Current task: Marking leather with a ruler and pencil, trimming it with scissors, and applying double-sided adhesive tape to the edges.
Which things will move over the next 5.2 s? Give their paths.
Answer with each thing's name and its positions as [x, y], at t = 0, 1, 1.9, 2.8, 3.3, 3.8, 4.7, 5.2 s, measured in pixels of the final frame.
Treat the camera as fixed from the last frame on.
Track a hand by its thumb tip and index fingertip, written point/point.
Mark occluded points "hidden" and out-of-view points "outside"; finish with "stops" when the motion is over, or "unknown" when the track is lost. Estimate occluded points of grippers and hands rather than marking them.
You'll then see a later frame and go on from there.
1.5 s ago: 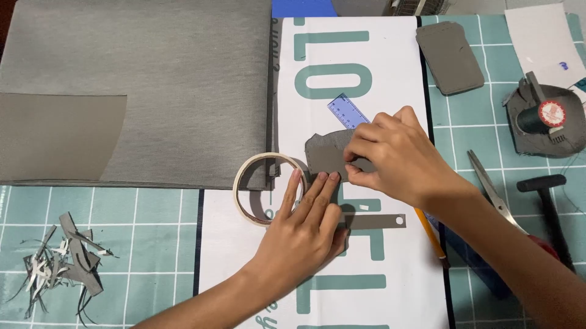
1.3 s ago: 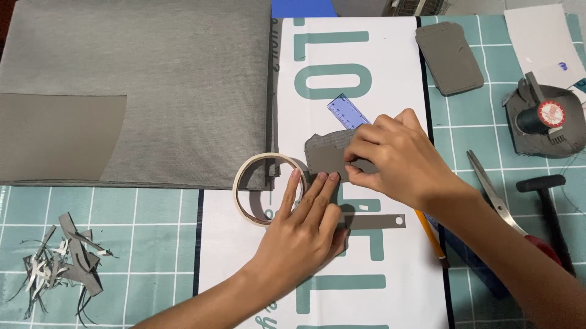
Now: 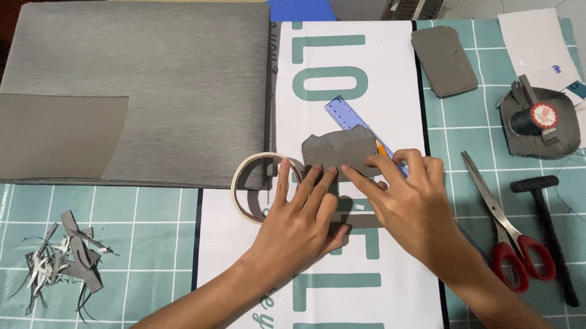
left hand: [347, 221]/[325, 208] [344, 222]/[324, 212] [342, 220]/[323, 211] [336, 216]/[323, 214] stops
right hand: [370, 176]/[345, 168] [374, 175]/[350, 171] [340, 162]/[344, 158] [343, 150]/[351, 159] [340, 155]/[347, 163] [349, 152]/[356, 165] [363, 184]/[351, 170] [361, 182]/[349, 168]

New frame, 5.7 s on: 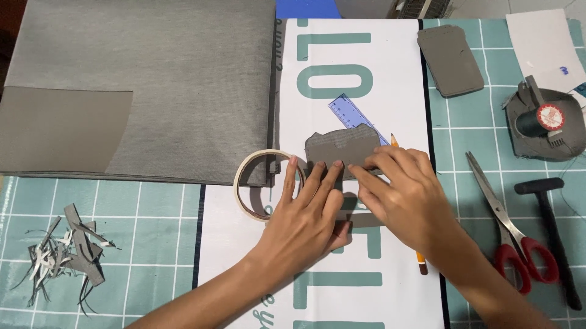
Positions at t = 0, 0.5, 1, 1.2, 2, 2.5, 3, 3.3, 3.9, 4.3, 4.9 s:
right hand: [364, 177]/[354, 170] [362, 177]/[352, 169] [363, 176]/[353, 163] [352, 157]/[355, 161] [346, 155]/[354, 162] [352, 155]/[356, 164] [365, 152]/[355, 164] [368, 153]/[355, 164] [351, 153]/[359, 159] [375, 180]/[352, 163] [381, 175]/[357, 159]

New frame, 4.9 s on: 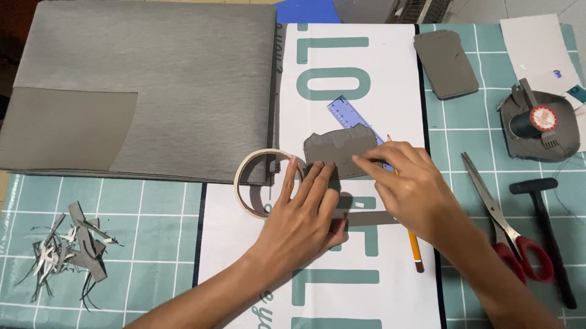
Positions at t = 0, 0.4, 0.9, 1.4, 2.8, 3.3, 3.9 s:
gray leather card holder: [341, 152] [341, 151] [341, 154] [340, 153] [349, 213] [344, 236] [341, 230]
gray leather strip with hole: [369, 218] [369, 218] [369, 218] [369, 218] [386, 258] [418, 189] [418, 173]
left hand: [342, 215]/[328, 201] [344, 217]/[332, 198] [342, 214]/[326, 204] [338, 216]/[326, 198] [331, 260]/[339, 240] [322, 268]/[330, 254] [310, 250]/[320, 249]
right hand: [378, 175]/[354, 159] [374, 175]/[352, 164] [380, 172]/[352, 155] [371, 176]/[351, 172] [397, 271]/[394, 248] [426, 204]/[427, 183] [372, 322]/[375, 282]

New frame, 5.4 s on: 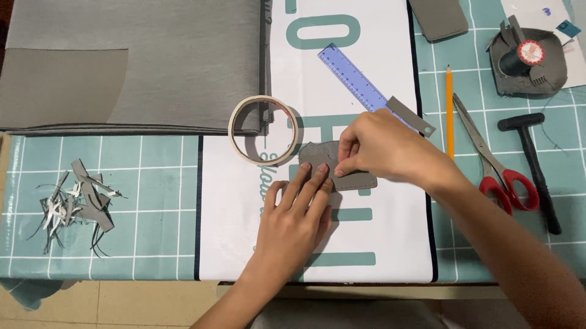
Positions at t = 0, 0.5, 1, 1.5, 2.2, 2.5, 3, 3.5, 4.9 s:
gray leather card holder: [334, 164] [333, 162] [335, 163] [338, 162] [336, 161] [336, 161] [338, 158] [334, 153] [334, 153]
yellow pencil: [450, 126] [450, 126] [450, 126] [450, 126] [450, 128] [454, 142] [462, 171] [447, 149] [443, 150]
left hand: [327, 205]/[330, 184] [325, 200]/[330, 180] [324, 201]/[327, 181] [335, 203]/[339, 173] [306, 192]/[319, 203] [305, 195]/[326, 194] [327, 198]/[334, 184] [338, 205]/[342, 181] [335, 205]/[341, 180]
right hand: [339, 173]/[346, 170] [348, 168]/[349, 169] [340, 157]/[345, 162] [381, 184]/[377, 172] [475, 129]/[442, 119] [449, 136]/[458, 133] [388, 158]/[398, 158] [344, 143]/[373, 160] [352, 148]/[373, 166]

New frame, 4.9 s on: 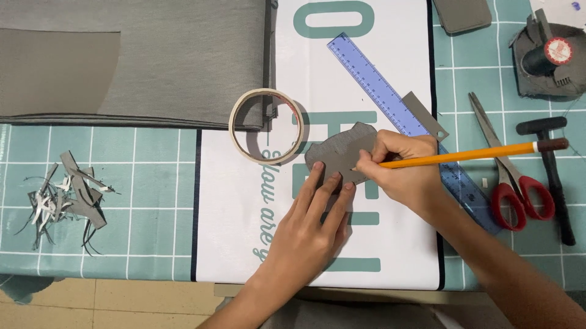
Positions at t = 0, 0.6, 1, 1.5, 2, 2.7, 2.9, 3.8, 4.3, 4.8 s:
yellow pencil: [461, 156] [461, 159] [462, 162] [468, 161] [468, 161] [473, 155] [478, 152] [443, 117] [452, 121] [464, 118]
left hand: [341, 210]/[350, 185] [341, 208]/[349, 185] [341, 210]/[350, 186] [343, 209]/[349, 186] [341, 211]/[350, 185] [359, 208]/[350, 171] [359, 203]/[349, 167] [345, 206]/[347, 170] [351, 210]/[349, 168] [342, 199]/[340, 164]
right hand: [361, 149]/[383, 169] [358, 145]/[382, 167] [358, 144]/[378, 165] [365, 143]/[384, 163] [367, 144]/[386, 166] [371, 140]/[391, 160] [373, 139]/[394, 159] [357, 144]/[381, 154] [363, 146]/[389, 155] [369, 142]/[390, 153]

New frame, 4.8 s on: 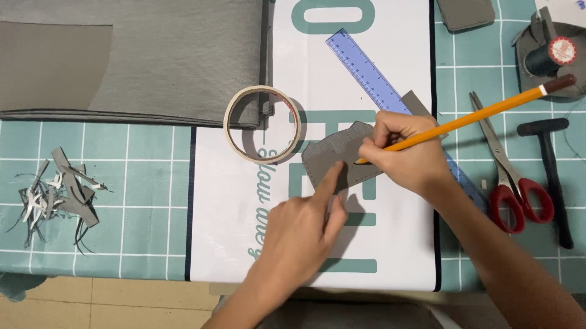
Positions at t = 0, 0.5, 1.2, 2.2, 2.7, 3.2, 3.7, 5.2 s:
yellow pencil: [465, 121] [457, 134] [458, 130] [451, 131] [458, 144] [454, 140] stops
left hand: [339, 201]/[337, 165] [335, 213]/[339, 178] [334, 214]/[340, 178] stops
right hand: [367, 142]/[389, 155] [360, 151]/[386, 163] [361, 147]/[387, 159] [353, 145]/[380, 159] [357, 146]/[381, 162] stops

